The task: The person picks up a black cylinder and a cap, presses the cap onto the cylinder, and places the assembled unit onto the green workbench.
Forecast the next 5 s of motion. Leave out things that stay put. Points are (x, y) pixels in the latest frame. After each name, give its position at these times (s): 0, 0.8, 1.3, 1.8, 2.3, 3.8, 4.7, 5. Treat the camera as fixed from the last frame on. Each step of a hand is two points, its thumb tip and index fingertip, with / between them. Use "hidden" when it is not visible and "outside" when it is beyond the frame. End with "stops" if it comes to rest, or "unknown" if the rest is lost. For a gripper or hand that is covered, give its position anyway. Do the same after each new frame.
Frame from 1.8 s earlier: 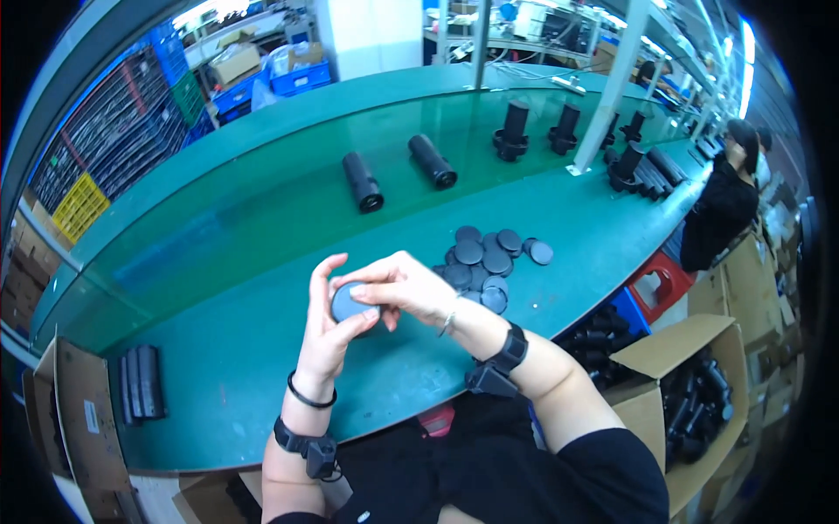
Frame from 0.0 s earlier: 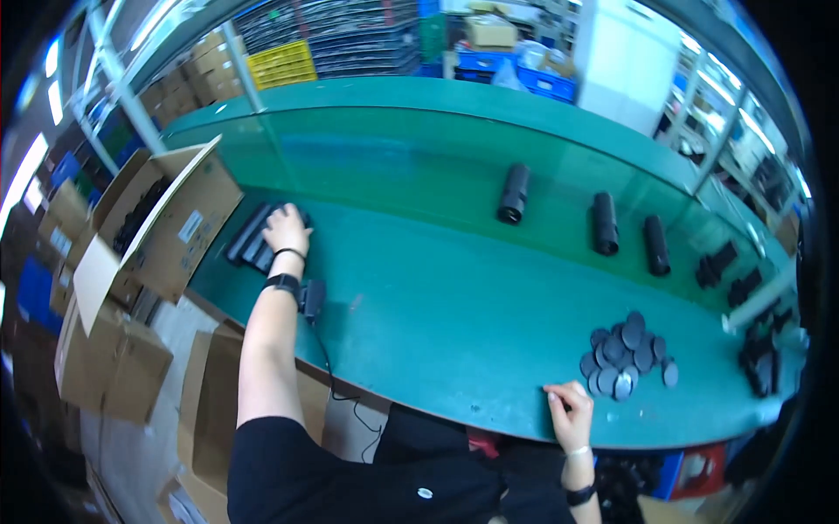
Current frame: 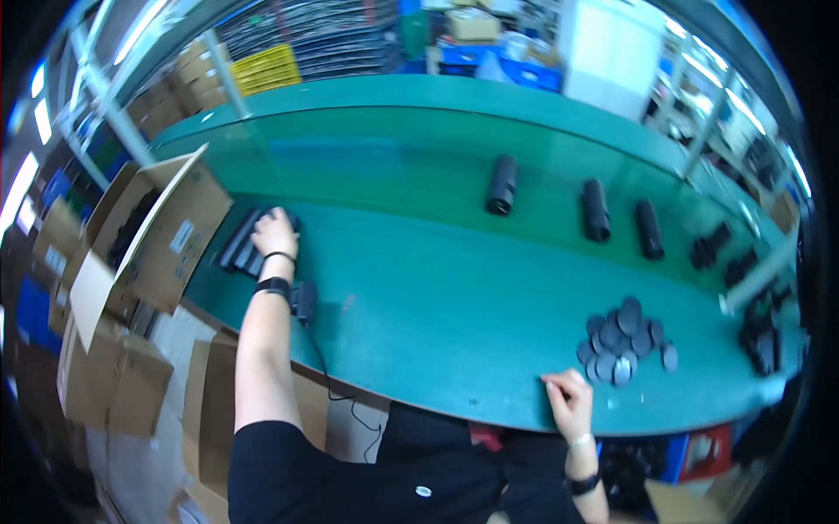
black cylinder: (269, 252) (508, 305) (566, 357) (554, 362) (559, 323) (529, 321) (552, 327) (544, 324)
round black cap: hidden hidden (592, 307) (574, 332) (614, 332) (563, 320) (537, 318) (529, 315)
left hand: (293, 235)/(277, 216) (504, 306)/(510, 250) (557, 374)/(580, 327) (536, 382)/(564, 340) (555, 342)/(568, 291) (568, 347)/(566, 306) (553, 336)/(552, 279) (546, 333)/(549, 277)
right hand: (550, 383)/(547, 378) (619, 326)/(623, 330) (608, 311)/(609, 316) (598, 345)/(570, 305) (613, 357)/(617, 305) (568, 345)/(563, 306) (547, 317)/(535, 300) (540, 312)/(528, 294)

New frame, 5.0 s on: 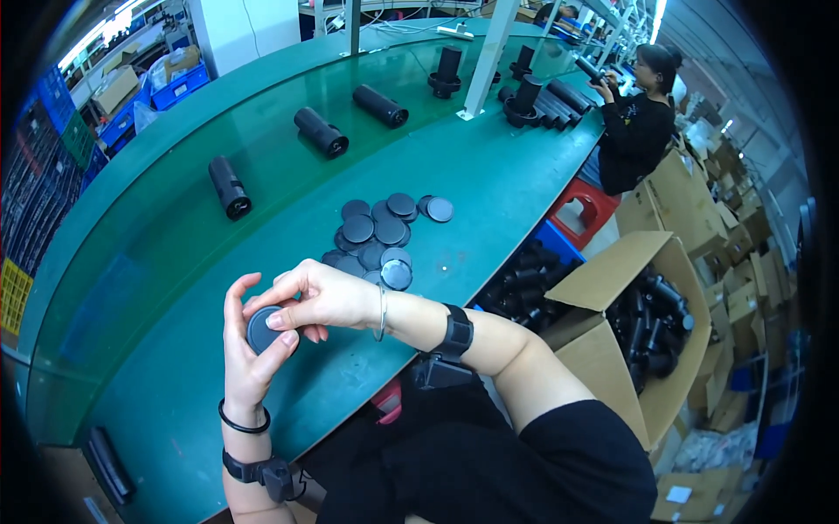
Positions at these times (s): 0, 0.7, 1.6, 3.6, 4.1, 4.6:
black cylinder: (275, 335) (239, 298) hidden (205, 205) stops
black cylinder: (113, 462) (113, 462) (113, 462) (250, 343) (291, 352) (233, 331)
round black cap: (269, 330) (222, 266) hidden hidden hidden hidden
round black cap: hidden hidden hidden (367, 234) (310, 288) (313, 274)
left hand: (296, 332)/(258, 276) (269, 315)/(240, 280) (158, 262)/(133, 256) (291, 341)/(263, 286) (316, 354)/(301, 287) (282, 328)/(246, 282)
right hand: (271, 320)/(252, 313) (275, 281)/(252, 268) (355, 349)/(348, 349) (388, 246)/(343, 211) (335, 310)/(288, 265) (329, 286)/(295, 241)

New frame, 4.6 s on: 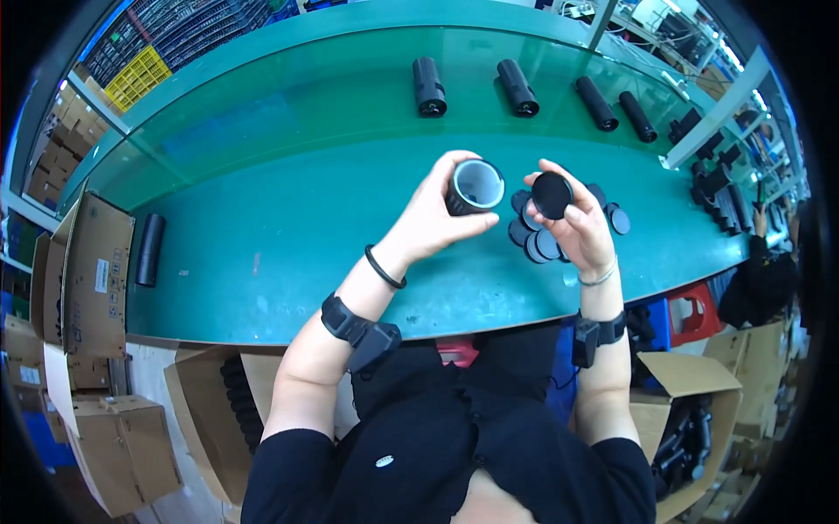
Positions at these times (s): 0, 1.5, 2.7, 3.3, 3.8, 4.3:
black cylinder: (469, 191) (464, 204) (457, 228) (402, 148) (347, 103) hidden
black cylinder: (149, 249) (149, 249) (149, 249) (149, 249) (149, 249) (126, 264)
round black cap: (552, 195) (515, 200) (442, 219) (394, 101) hidden hidden
left hand: (498, 220)/(485, 163) (522, 224)/(511, 181) (462, 236)/(451, 166) (413, 155)/(402, 133) (366, 96)/(332, 100) (164, 219)/(155, 220)
right hand: (571, 212)/(543, 162) (520, 235)/(511, 182) (457, 211)/(437, 198) (462, 223)/(453, 198) (460, 276)/(452, 270) (473, 270)/(467, 267)

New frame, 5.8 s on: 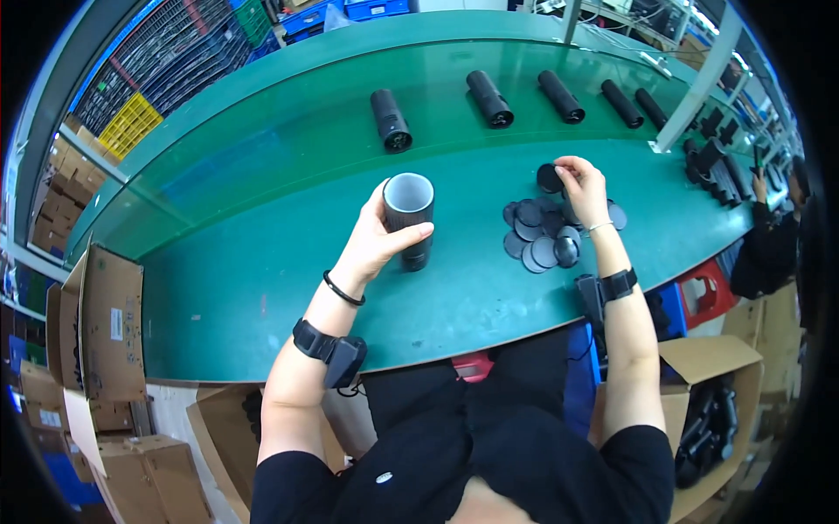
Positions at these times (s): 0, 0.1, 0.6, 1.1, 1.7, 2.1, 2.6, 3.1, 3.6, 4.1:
black cylinder: (410, 220) (420, 222) (490, 256) (453, 205) (416, 235) (397, 234) (409, 220) (422, 239) (424, 237) (416, 234)
round black cap: (551, 178) (547, 179) (505, 221) (533, 211) (481, 258) (498, 228) (498, 210) (470, 227) (473, 225) (455, 225)
left hand: (431, 230)/(414, 183) (442, 233)/(425, 184) (482, 281)/(483, 216) (466, 231)/(442, 175) (449, 257)/(425, 238) (437, 239)/(419, 200) (448, 242)/(427, 185) (487, 268)/(463, 198) (483, 252)/(464, 200) (471, 248)/(454, 202)
right hand: (557, 169)/(557, 163) (558, 169)/(555, 164) (526, 217)/(494, 189) (542, 230)/(506, 178) (481, 290)/(449, 231) (528, 238)/(475, 187) (522, 220)/(489, 171) (489, 255)/(459, 207) (496, 249)/(461, 205) (468, 251)/(442, 206)

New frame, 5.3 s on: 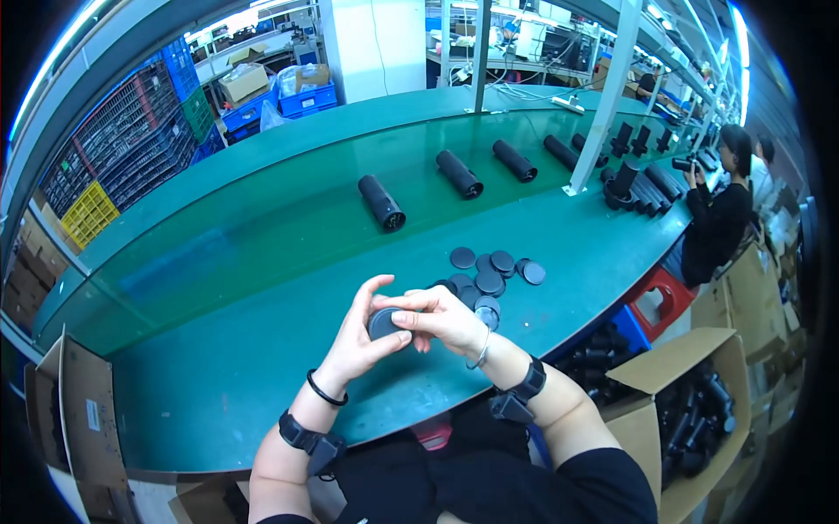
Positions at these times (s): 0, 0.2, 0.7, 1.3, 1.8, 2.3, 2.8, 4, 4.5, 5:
black cylinder: (391, 327) (392, 307) (311, 222) (332, 202) stops
round black cap: (387, 325) (406, 293) (298, 191) hidden hidden hidden hidden hidden hidden hidden
left hand: (411, 336)/(387, 272) (404, 336)/(384, 267) (332, 233)/(306, 220) (325, 261)/(311, 244) (312, 393)/(315, 389) (293, 376)/(294, 377) (388, 343)/(387, 341) (358, 398)/(361, 396) (403, 365)/(402, 364) (446, 339)/(448, 339)
right hand: (395, 310)/(377, 301) (415, 283)/(394, 277) (542, 300)/(537, 299) (530, 310)/(530, 310) (528, 311)/(527, 311) (519, 309)/(518, 311) (516, 307)/(517, 309) (526, 314)/(525, 310) (529, 315)/(529, 317) (669, 411)/(667, 407)

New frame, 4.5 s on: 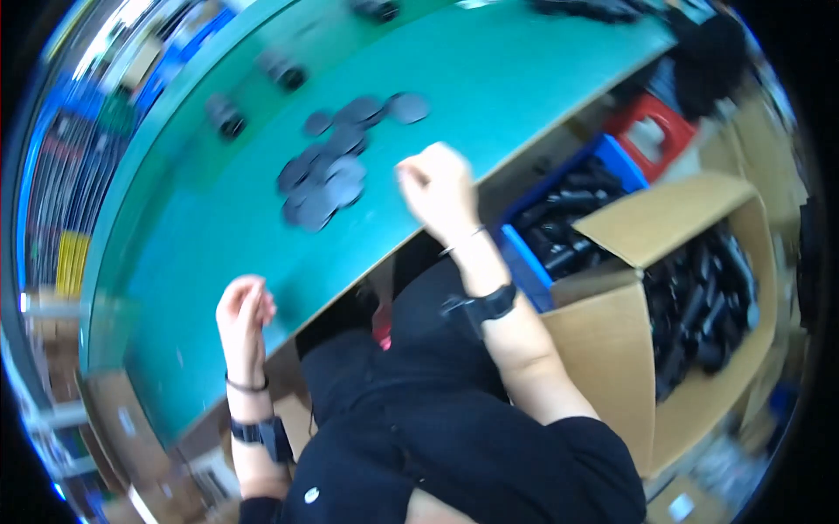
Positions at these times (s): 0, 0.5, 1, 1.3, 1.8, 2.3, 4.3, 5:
black tube with flanged base: hidden hidden hidden (743, 268) (427, 225) (167, 182) (200, 142) (200, 142)
left hand: (258, 284)/(262, 282) (292, 239)/(297, 237) (316, 238)/(321, 237) (338, 227)/(344, 225) (379, 243)/(402, 173) (173, 172)/(159, 177) (146, 219)/(134, 223) (152, 210)/(133, 217)
right hand: (407, 171)/(410, 172) (661, 321)/(657, 312) (664, 275)/(669, 265) (729, 285)/(735, 279) (459, 286)/(435, 247) (700, 254)/(704, 249) (531, 224)/(513, 182) (704, 334)/(704, 333)

